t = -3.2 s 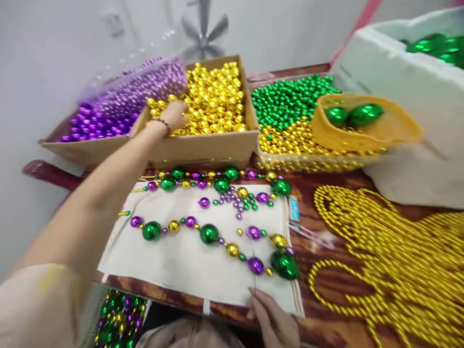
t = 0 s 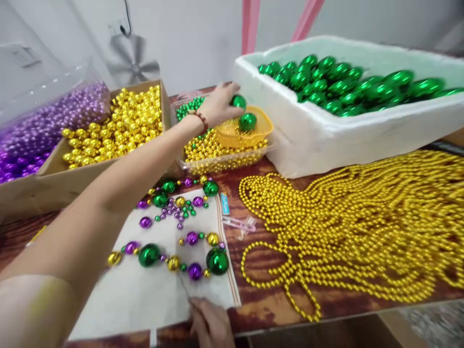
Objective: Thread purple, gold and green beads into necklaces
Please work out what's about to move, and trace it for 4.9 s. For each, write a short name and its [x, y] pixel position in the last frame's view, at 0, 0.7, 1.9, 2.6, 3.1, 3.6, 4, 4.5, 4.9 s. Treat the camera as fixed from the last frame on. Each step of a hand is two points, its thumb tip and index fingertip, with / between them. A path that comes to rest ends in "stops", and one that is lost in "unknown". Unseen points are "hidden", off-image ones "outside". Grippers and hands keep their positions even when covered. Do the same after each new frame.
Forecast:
long beading needle: [183, 285] [171, 242] [160, 256] [163, 255] hidden hidden hidden [164, 240] [163, 241]
large green bead: [238, 102] [141, 224] [134, 218] [127, 238] [201, 247] [210, 260] [192, 257] [170, 260] [168, 259]
left hand: [238, 116]/[243, 98] [139, 218]/[147, 208] [131, 210]/[138, 208] [133, 239]/[138, 218] [157, 234]/[162, 227] [176, 223]/[181, 225] [176, 226]/[176, 224] [142, 218]/[150, 211] [137, 220]/[145, 211]
right hand: [192, 312]/[183, 304] [169, 269]/[170, 268] [166, 288]/[160, 285] [164, 267]/[161, 266] [197, 269]/[197, 273] [205, 278]/[201, 281] [194, 278]/[191, 285] [177, 279]/[174, 286] [175, 278]/[173, 285]

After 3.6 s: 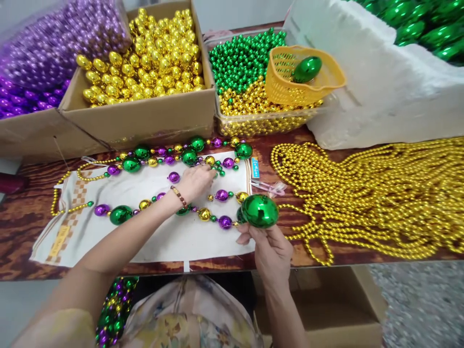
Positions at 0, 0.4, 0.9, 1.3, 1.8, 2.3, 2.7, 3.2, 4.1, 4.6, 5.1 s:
long beading needle: hidden hidden [206, 191] [204, 192] [201, 132] [303, 116] [302, 96] [332, 27] hidden hidden hidden
large green bead: [260, 211] [238, 208] [218, 208] [216, 207] [210, 173] [214, 183] [206, 186] [210, 190] [214, 196] [218, 203] [218, 203]
small lilac bead: hidden hidden [193, 170] [194, 169] hidden hidden hidden hidden hidden hidden [208, 193]
left hand: [210, 179]/[214, 182] [214, 181]/[214, 179] [189, 166]/[196, 161] [187, 167]/[193, 159] [212, 139]/[222, 148] [238, 159]/[229, 179] [225, 172]/[225, 181] [213, 182]/[217, 181] [213, 187]/[217, 191] [209, 188]/[213, 192] [186, 165]/[192, 168]
right hand: [252, 225]/[247, 228] [239, 224]/[235, 230] [224, 224]/[219, 229] [221, 223]/[218, 228] [216, 187]/[226, 161] [266, 129]/[267, 137] [273, 124]/[274, 133] [264, 125]/[274, 126] unknown

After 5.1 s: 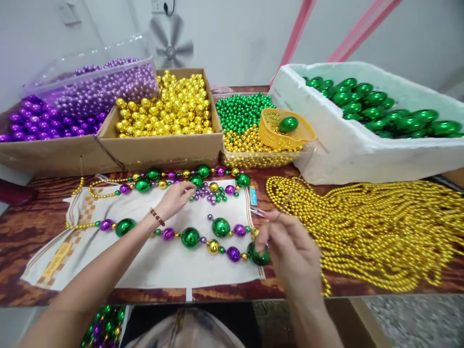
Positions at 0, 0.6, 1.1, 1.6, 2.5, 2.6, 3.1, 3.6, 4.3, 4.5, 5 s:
long beading needle: hidden [242, 228] hidden hidden [209, 223] [209, 224] [209, 224] [204, 214] [227, 203] [238, 203] [229, 206]
medium gold bead: hidden hidden hidden [199, 122] [192, 182] [191, 182] [191, 184] [193, 194] [227, 215] [238, 216] [230, 221]
left hand: [196, 188]/[200, 190] [242, 126]/[244, 131] [204, 105]/[204, 100] [198, 119]/[197, 116] [186, 173]/[191, 179] [186, 173]/[191, 179] [185, 174]/[191, 181] [191, 188]/[194, 185] [205, 205]/[208, 202] [202, 197]/[204, 198] [217, 199]/[217, 201]
right hand: [273, 221]/[268, 215] [255, 241]/[245, 240] unknown

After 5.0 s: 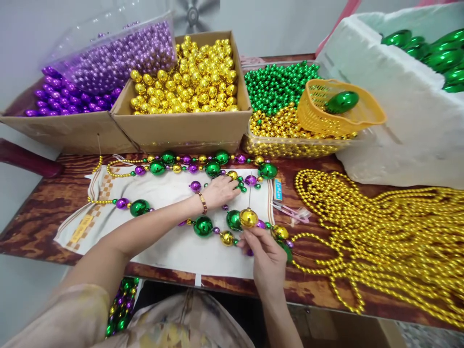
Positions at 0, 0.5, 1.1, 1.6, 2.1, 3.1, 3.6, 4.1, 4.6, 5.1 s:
long beading needle: [249, 201] [244, 201] [247, 203] [224, 205] [213, 205] hidden hidden [210, 192] stops
medium gold bead: [249, 218] [245, 217] [247, 220] [228, 221] [221, 220] hidden hidden [218, 210] [219, 215] [217, 214]
small green bead: hidden hidden hidden [207, 179] [200, 178] hidden hidden [213, 199] stops
medium purple bead: hidden hidden hidden hidden hidden hidden hidden [144, 131] [195, 161] [196, 165]
left hand: [234, 192]/[233, 193] [208, 185]/[211, 181] [210, 184]/[210, 184] [206, 178]/[209, 177] [200, 178]/[204, 172] [84, 94]/[90, 95] [109, 114]/[100, 112] [139, 126]/[143, 119] [190, 156]/[195, 157] [194, 161]/[194, 159]
right hand: [246, 230]/[243, 231] [241, 230]/[239, 228] [245, 232]/[242, 233] [233, 234]/[228, 234] [226, 233]/[220, 234] unknown

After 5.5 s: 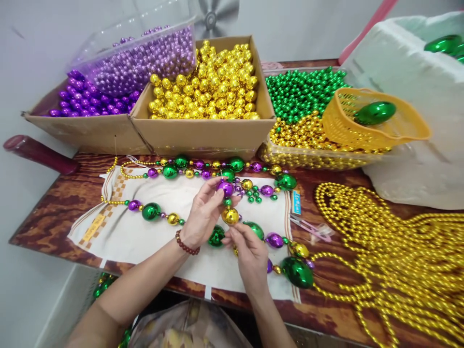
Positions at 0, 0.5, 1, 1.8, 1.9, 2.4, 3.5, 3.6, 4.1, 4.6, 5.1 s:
long beading needle: [228, 205] [246, 213] [286, 208] [294, 210] [295, 233] [257, 211] [239, 208] [237, 208] [269, 195] [298, 180] [451, 159]
medium gold bead: [231, 216] [246, 224] [278, 250] [285, 255] [285, 251] [261, 233] [240, 219] [237, 217] [232, 213] [227, 209] [276, 208]
small green bead: [228, 203] [245, 211] [277, 238] [279, 242] [279, 235] [254, 216] [237, 204] [236, 202] hidden hidden hidden
medium purple bead: [225, 189] [247, 198] [283, 223] [290, 226] [289, 220] [254, 200] [236, 192] [237, 191] hidden hidden hidden
small gold bead: hidden hidden hidden hidden hidden [246, 166] [235, 179] [239, 180] hidden hidden hidden
left hand: [225, 188]/[223, 180] [242, 200]/[246, 182] [256, 192]/[261, 197] [299, 134]/[301, 137] [315, 128]/[318, 131] [247, 162]/[254, 161] [238, 172]/[243, 174] [240, 171]/[245, 173] [275, 199]/[272, 207] [268, 191]/[266, 200] [364, 182]/[349, 199]
right hand: [231, 230]/[226, 228] [246, 235]/[246, 236] [283, 258]/[277, 262] [299, 266]/[294, 271] [299, 264]/[294, 269] [269, 249]/[266, 252] [241, 231]/[240, 234] [239, 229]/[237, 232] [271, 195]/[273, 196] [284, 180]/[283, 182] [384, 163]/[391, 169]

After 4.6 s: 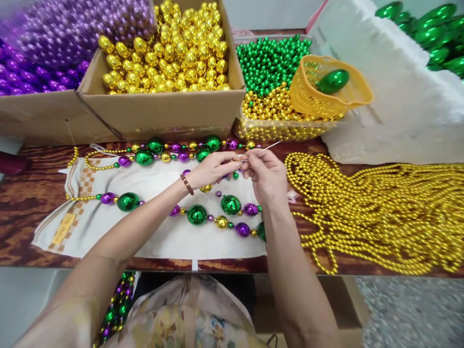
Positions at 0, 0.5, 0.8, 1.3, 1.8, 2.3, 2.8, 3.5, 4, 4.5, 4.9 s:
long beading needle: [267, 148] [387, 109] [429, 74] [394, 44] [444, 59] [291, 158] hidden hidden [230, 174] [195, 194] [192, 197]
large green bead: [332, 82] [332, 82] [332, 82] [332, 82] [332, 82] [332, 82] [332, 82] [368, 60] [189, 134] [168, 170] [168, 161]
medium gold bead: [206, 187] [249, 178] [232, 182] [207, 187] [206, 193] stops
left hand: [242, 163]/[241, 172] [320, 140]/[308, 158] [310, 124]/[307, 136] [219, 158]/[222, 159] [185, 179]/[187, 179] [173, 183]/[176, 185] [277, 118]/[276, 119] [379, 62]/[368, 61] [197, 117]/[201, 121] [162, 167]/[161, 164] [154, 149]/[162, 152]
right hand: [254, 149]/[255, 153] [336, 120]/[342, 126] [355, 96]/[332, 101] [339, 72]/[333, 92] [356, 122]/[340, 138] [269, 184]/[265, 175] [240, 204]/[229, 200] [229, 210]/[216, 212] [237, 202]/[228, 199] [205, 205]/[201, 201] [200, 212]/[195, 211]

